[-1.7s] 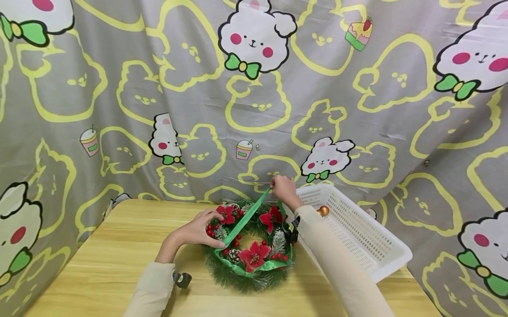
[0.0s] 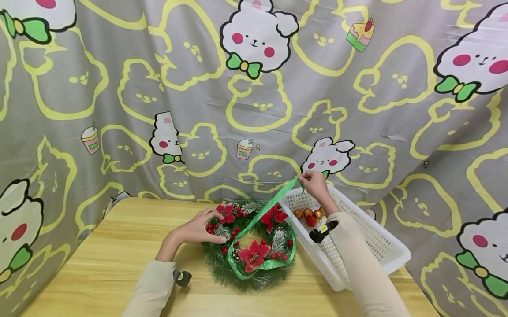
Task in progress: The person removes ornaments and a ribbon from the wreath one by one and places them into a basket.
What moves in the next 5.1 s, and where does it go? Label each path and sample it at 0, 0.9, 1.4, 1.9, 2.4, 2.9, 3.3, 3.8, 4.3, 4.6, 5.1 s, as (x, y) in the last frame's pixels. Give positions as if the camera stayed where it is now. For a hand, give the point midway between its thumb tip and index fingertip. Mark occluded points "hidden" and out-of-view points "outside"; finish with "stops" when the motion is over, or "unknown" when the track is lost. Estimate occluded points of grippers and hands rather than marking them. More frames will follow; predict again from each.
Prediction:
green satin ribbon: (259, 218) (258, 210) (269, 208) (280, 207) (286, 201) (296, 200) (307, 199) (321, 199) (338, 198) (345, 195) (358, 206)
right hand: (300, 179) (295, 161) (312, 162) (326, 155) (330, 152) (337, 151) (348, 149) (365, 154) (385, 157) (393, 157) (392, 164)

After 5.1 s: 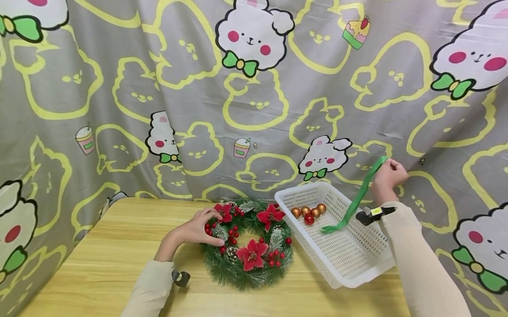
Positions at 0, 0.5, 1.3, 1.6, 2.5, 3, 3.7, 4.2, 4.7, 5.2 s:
green satin ribbon: (355, 204) (343, 203) (308, 200) (308, 211) (320, 226) (328, 223) (323, 228) (321, 228) (325, 232) (326, 232)
right hand: (388, 161) (356, 158) (311, 169) (305, 183) (336, 214) (347, 201) (323, 220) (312, 221) (329, 223) (327, 225)

